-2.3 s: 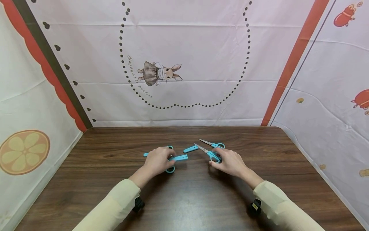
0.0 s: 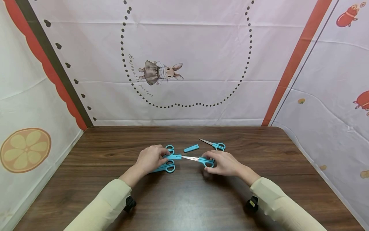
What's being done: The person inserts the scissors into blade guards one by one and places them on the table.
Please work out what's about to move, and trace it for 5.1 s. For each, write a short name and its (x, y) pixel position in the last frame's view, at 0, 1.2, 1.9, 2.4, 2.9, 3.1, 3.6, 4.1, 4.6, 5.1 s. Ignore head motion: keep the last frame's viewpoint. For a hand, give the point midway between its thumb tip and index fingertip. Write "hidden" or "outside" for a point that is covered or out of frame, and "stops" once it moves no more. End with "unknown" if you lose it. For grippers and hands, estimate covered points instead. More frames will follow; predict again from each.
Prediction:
blue plastic blade guard: (173, 157) (176, 159) (178, 159) stops

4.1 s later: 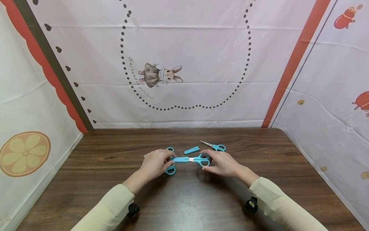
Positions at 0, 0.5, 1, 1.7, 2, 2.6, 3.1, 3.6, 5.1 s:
blue-handled scissors: (195, 160) (195, 159) (193, 160) (193, 159) (192, 158) (192, 160) (194, 162) (194, 164) (201, 166)
blue plastic blade guard: (180, 159) (181, 159) (180, 160) (181, 159) (181, 158) (182, 160) (184, 162) (184, 164) (191, 166)
left hand: (173, 161) (173, 160) (173, 161) (173, 159) (173, 160) (175, 161) (177, 163) (177, 166) (184, 168)
right hand: (199, 162) (199, 161) (197, 162) (196, 161) (195, 161) (195, 161) (197, 163) (198, 164) (205, 167)

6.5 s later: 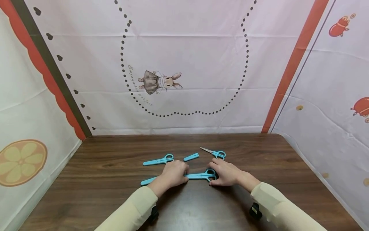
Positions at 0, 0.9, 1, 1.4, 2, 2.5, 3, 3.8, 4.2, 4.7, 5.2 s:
left hand: (186, 178) (186, 171) (186, 168) (187, 161) (188, 158) (188, 157) (189, 157) (190, 159) (188, 159) (185, 161) (181, 159)
right hand: (206, 177) (207, 163) (208, 160) (212, 154) (215, 153) stops

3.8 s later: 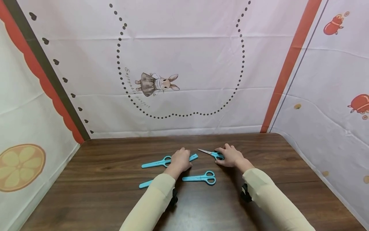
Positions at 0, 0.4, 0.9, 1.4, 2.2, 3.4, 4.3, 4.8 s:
blue-handled scissors: (212, 153) (213, 153) (215, 153) (213, 152) (204, 160) (197, 162) (195, 163) (193, 164)
blue plastic blade guard: (193, 158) (192, 158) (191, 159) (187, 157) (178, 159) (176, 162) (177, 164) (178, 164)
left hand: (189, 160) (186, 161) (183, 162) (179, 160) (171, 161) (168, 163) (170, 165) (171, 166)
right hand: (214, 156) (215, 158) (217, 157) (215, 155) (206, 163) (200, 164) stops

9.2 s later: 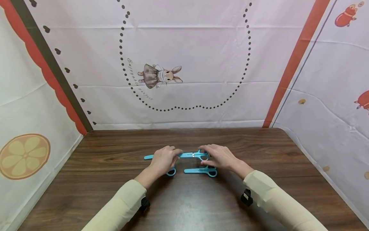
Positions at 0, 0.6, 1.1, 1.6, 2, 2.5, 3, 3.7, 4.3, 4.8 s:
blue-handled scissors: (195, 155) (195, 156) (196, 156) (198, 154) (200, 152) (202, 152) (204, 151) (207, 154) stops
blue plastic blade guard: (185, 155) (186, 157) (187, 157) (189, 155) (192, 154) (193, 152) (195, 152) (199, 154) stops
left hand: (179, 155) (179, 158) (181, 159) (183, 157) (185, 154) (187, 152) (188, 153) (192, 155) stops
right hand: (198, 157) (197, 157) (200, 157) (201, 155) (204, 153) (206, 152) (208, 153) (212, 155) (213, 157) (213, 158)

